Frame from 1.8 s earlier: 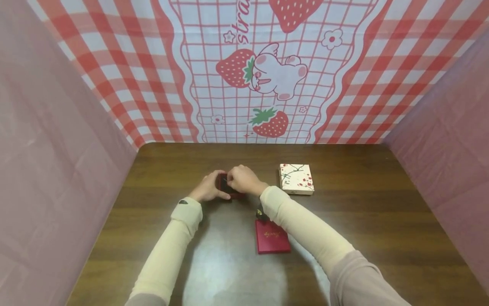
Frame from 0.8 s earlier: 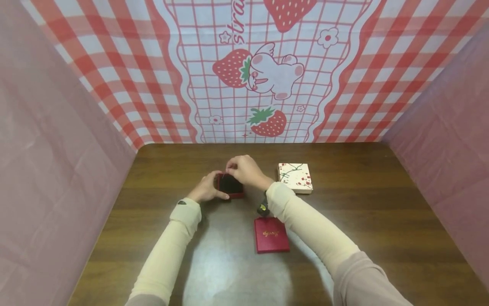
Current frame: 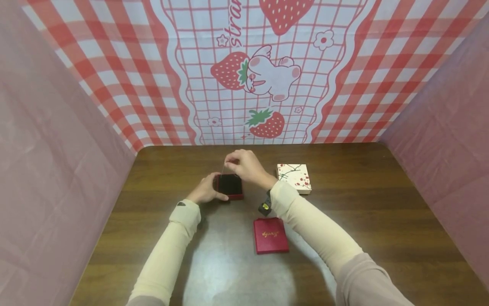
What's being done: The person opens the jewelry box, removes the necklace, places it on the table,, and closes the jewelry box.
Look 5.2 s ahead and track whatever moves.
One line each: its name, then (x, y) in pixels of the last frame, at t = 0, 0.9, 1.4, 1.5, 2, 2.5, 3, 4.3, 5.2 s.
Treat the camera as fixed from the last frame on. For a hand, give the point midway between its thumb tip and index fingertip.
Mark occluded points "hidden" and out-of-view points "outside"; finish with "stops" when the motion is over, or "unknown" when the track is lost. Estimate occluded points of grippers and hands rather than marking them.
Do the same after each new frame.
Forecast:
thin chain necklace with pendant: (226, 171) (227, 172) (228, 172) (227, 172) (227, 172) (228, 172) (229, 170) (232, 161) (238, 166)
black foam insert: (230, 184) (230, 184) (230, 184) (230, 184) (230, 186) (229, 185) (229, 183) (230, 183) (233, 194)
left hand: (229, 186) (228, 180) (227, 181) (227, 182) (226, 180) (226, 179) (227, 176) (226, 174) (233, 183)
right hand: (230, 164) (232, 164) (232, 165) (232, 165) (231, 165) (231, 163) (233, 161) (240, 153) (241, 150)

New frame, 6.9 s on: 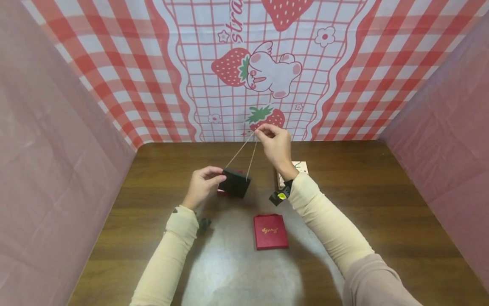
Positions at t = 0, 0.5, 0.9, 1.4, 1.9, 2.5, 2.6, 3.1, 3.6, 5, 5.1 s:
thin chain necklace with pendant: (246, 154) (254, 159) (252, 153) (256, 160) (259, 156) (276, 147) (274, 147) (265, 159) (263, 147) (260, 169) (260, 171)
black foam insert: (234, 184) (235, 187) (230, 181) (227, 181) (224, 183) (224, 183) (221, 179) (226, 174) (224, 174) (231, 176) (230, 176)
left hand: (229, 175) (231, 176) (225, 171) (222, 172) (220, 173) (219, 173) (217, 170) (219, 166) (218, 168) (225, 169) (225, 169)
right hand: (261, 131) (263, 132) (268, 126) (268, 126) (273, 121) (273, 116) (274, 115) (273, 126) (274, 126) (265, 184) (264, 187)

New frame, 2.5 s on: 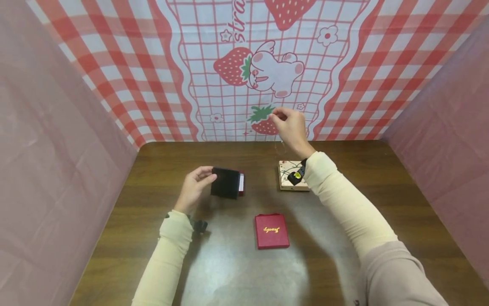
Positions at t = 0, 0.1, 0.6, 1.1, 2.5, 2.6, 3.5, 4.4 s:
thin chain necklace with pendant: (277, 146) (276, 146) (267, 158) (265, 146) (262, 169) (261, 171) (262, 179) (261, 180)
black foam insert: (225, 183) (223, 178) (227, 173) (226, 173) (232, 175) stops
right hand: (275, 115) (276, 115) (274, 126) (275, 125) (266, 183) (266, 186) (265, 205) (264, 202)

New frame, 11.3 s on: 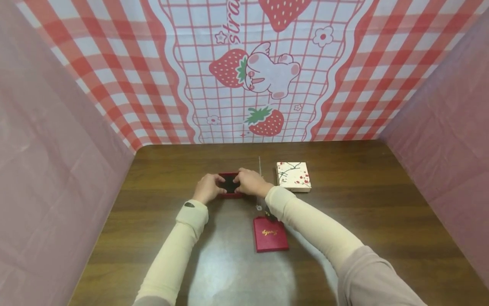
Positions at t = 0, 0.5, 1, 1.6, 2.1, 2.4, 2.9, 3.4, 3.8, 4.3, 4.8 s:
right hand: (239, 187) (239, 187) (239, 187) (238, 184) (241, 181) (241, 180) (251, 181) (258, 186) (262, 193) (265, 202) (269, 218)

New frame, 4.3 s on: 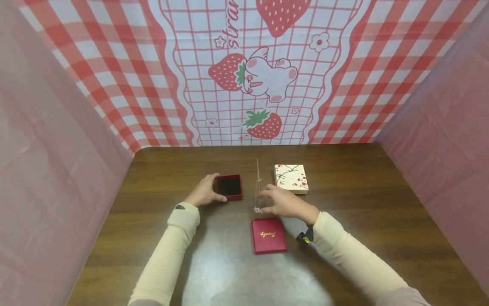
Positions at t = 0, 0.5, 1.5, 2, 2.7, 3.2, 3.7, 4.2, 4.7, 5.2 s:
red jewelry box lid with gold lettering: (269, 236) (269, 236) (269, 236) (269, 236) (268, 237) (268, 235) (268, 231) (267, 223) (265, 214) (262, 203)
right hand: (263, 204) (267, 220) (271, 237) (271, 236) (270, 237) (270, 236) (269, 231) (268, 224) (267, 215) (265, 205)

